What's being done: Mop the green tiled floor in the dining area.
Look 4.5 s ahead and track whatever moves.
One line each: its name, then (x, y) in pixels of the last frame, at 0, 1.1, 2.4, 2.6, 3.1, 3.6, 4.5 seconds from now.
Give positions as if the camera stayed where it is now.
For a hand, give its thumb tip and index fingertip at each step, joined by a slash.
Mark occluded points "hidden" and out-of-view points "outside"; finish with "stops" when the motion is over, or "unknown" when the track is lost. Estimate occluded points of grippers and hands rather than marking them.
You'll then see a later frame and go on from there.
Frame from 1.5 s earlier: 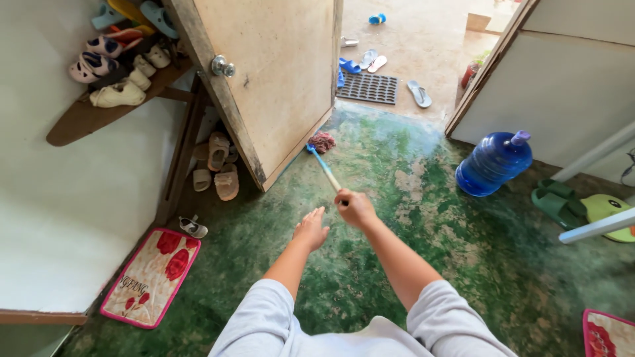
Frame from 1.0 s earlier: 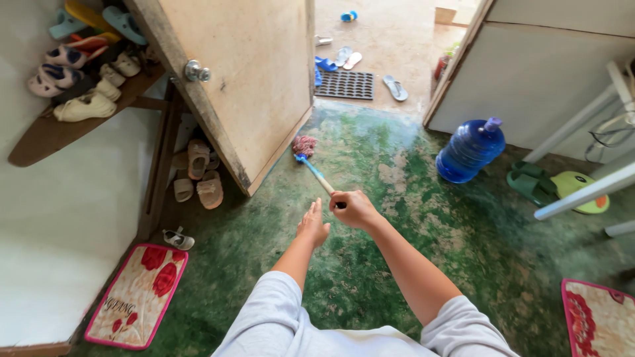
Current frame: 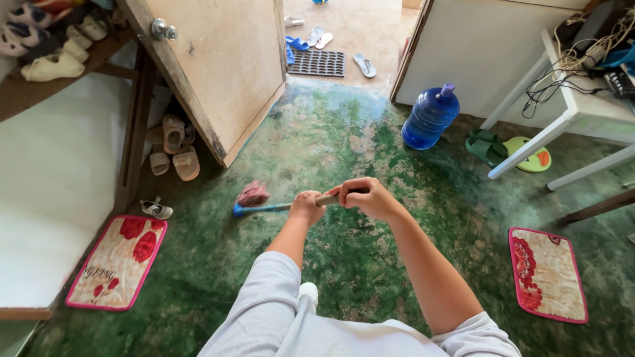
string mop with blue and cream handle: (276, 207) (300, 195) (289, 113) (294, 120) (298, 170) (284, 240) (256, 190)
left hand: (324, 199)/(322, 203) (355, 181)/(350, 189) (298, 161)/(296, 142) (297, 149)/(303, 153) (326, 186)/(321, 185) (343, 201)/(340, 210) (295, 201)/(294, 198)
right hand: (347, 200)/(344, 205) (382, 181)/(377, 186) (298, 156)/(295, 155) (301, 163)/(300, 165) (321, 196)/(318, 194) (369, 211)/(361, 213) (288, 217)/(286, 216)

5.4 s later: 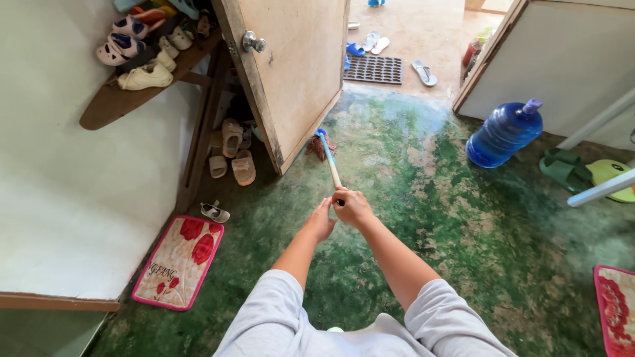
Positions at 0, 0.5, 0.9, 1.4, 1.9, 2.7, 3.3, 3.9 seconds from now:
string mop with blue and cream handle: (329, 158) (322, 183) (329, 250) (362, 304) (389, 250) (385, 166) (392, 197) (398, 294)
left hand: (335, 220)/(330, 196) (342, 208)/(336, 196) (368, 266)/(356, 262) (415, 306)/(407, 300) (392, 260)/(391, 262) (351, 237)/(349, 216) (367, 256)/(366, 231) (417, 309)/(405, 310)
right hand: (334, 200)/(333, 199) (341, 243)/(338, 242) (371, 316)/(373, 319) outside (388, 328)/(385, 333) (382, 220)/(377, 220) (389, 258)/(387, 258) outside

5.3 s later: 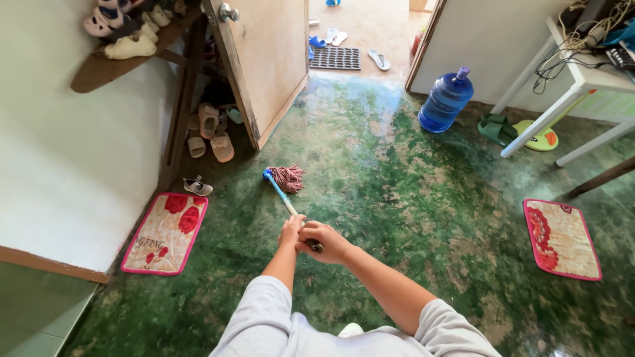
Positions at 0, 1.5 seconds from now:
string mop with blue and cream handle: (282, 195) (333, 218)
left hand: (302, 224)/(303, 218) (331, 254)/(337, 232)
right hand: (298, 247)/(303, 244) (317, 262)/(325, 264)

